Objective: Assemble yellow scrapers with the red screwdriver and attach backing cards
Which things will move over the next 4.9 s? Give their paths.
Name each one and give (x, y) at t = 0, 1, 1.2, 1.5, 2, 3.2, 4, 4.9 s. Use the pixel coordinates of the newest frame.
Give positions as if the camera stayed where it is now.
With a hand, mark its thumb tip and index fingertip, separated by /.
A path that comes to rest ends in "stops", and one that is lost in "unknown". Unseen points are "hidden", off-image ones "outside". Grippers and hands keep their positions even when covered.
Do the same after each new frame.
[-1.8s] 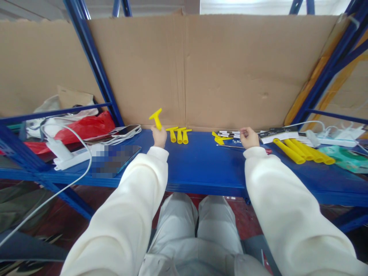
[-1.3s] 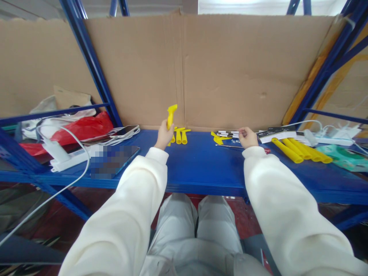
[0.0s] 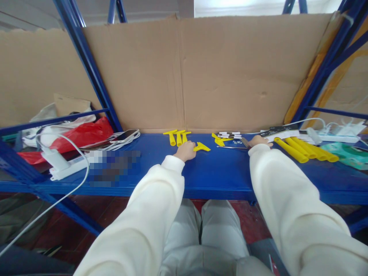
metal scraper blade: hidden hidden hidden (247, 142) (211, 135) (208, 142) stops
left hand: (193, 151)/(195, 149) (195, 149)/(196, 148) (195, 150)/(196, 147) (197, 150)/(197, 145) (197, 150)/(201, 143) (198, 147)/(202, 141) (201, 149)/(207, 144) (200, 150)/(207, 144)
right hand: (241, 139)/(250, 140) (244, 144)/(250, 141) (244, 141)/(250, 141) (244, 139)/(251, 140) (212, 139)/(217, 140) (206, 143)/(214, 145) (205, 144)/(213, 147) (223, 141)/(225, 140)

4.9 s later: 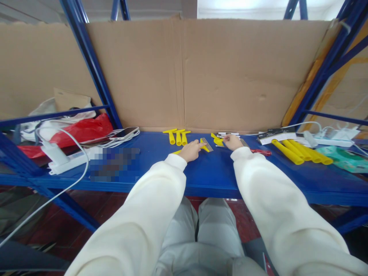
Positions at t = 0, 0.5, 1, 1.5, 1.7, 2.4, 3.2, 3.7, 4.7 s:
yellow scraper clamp plate: (219, 142) (219, 142) hidden hidden hidden (213, 130) (216, 139) (212, 137) (206, 143)
left hand: (199, 149)/(206, 144) (199, 149)/(206, 144) (199, 150)/(206, 145) (200, 150)/(207, 146) (200, 150)/(207, 146) (200, 150)/(207, 145) (199, 150)/(206, 145) (199, 150)/(206, 145) (199, 150)/(202, 137)
right hand: (222, 141)/(224, 140) (226, 144)/(224, 143) (215, 138)/(216, 137) (212, 137)/(213, 135) (210, 138)/(212, 135) (216, 130)/(216, 130) (214, 134)/(216, 134) (211, 139)/(210, 139) (200, 141)/(210, 145)

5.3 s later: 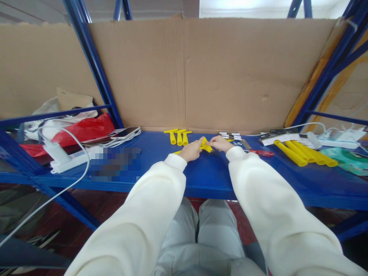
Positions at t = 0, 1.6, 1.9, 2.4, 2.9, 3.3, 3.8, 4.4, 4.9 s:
yellow scraper clamp plate: (206, 144) (207, 150) (207, 147) (208, 147) (209, 147) stops
left hand: (200, 150)/(204, 137) (200, 152)/(206, 149) (200, 150)/(206, 146) (201, 150)/(206, 145) (201, 150)/(208, 146) (203, 151)/(212, 147) stops

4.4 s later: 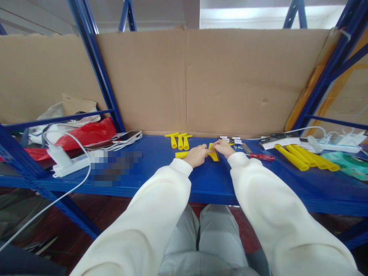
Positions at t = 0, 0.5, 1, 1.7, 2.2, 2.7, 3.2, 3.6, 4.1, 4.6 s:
yellow scraper clamp plate: (213, 153) (213, 151) (209, 146) (207, 148) (208, 152) stops
left hand: (205, 155)/(213, 152) (205, 154)/(213, 150) (202, 150)/(207, 142) (202, 152)/(205, 144) (203, 156)/(206, 148) stops
right hand: (212, 147)/(211, 148) (211, 143)/(212, 143) (206, 149)/(210, 148) (207, 147)/(210, 148) (242, 147)/(239, 145) (240, 148)/(238, 147) (241, 148)/(239, 147) (241, 148)/(240, 147) (241, 149)/(241, 146) (236, 147)/(238, 146)

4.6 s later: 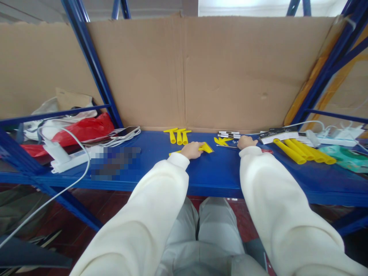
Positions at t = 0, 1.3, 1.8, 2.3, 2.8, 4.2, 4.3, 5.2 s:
yellow T-shaped scraper handle: (201, 150) (196, 151) (196, 151) (196, 150) (196, 150) (191, 149) stops
yellow scraper clamp plate: (207, 147) (203, 136) (203, 135) (203, 134) (203, 134) (197, 136) (195, 136) (194, 138)
red-handled screwdriver: (265, 151) (265, 151) (265, 151) (265, 151) (265, 151) (252, 150) (252, 150) (236, 145)
left hand: (202, 151)/(204, 142) (205, 142)/(207, 140) (205, 142)/(208, 140) (205, 142)/(207, 138) (205, 143)/(206, 139) (198, 144)/(198, 139) (196, 144)/(197, 139) (195, 146)/(195, 141)
right hand: (235, 142)/(237, 140) (209, 139)/(208, 140) (209, 139)/(210, 135) stops

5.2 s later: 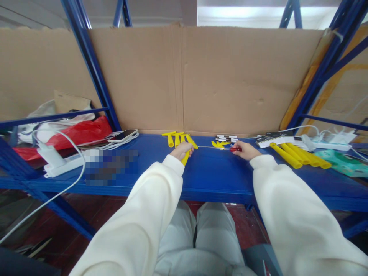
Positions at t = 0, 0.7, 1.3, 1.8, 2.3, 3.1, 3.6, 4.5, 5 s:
right hand: (233, 152)/(234, 149) (232, 152)/(233, 150) (230, 151)/(228, 150) (227, 151)/(228, 151) stops

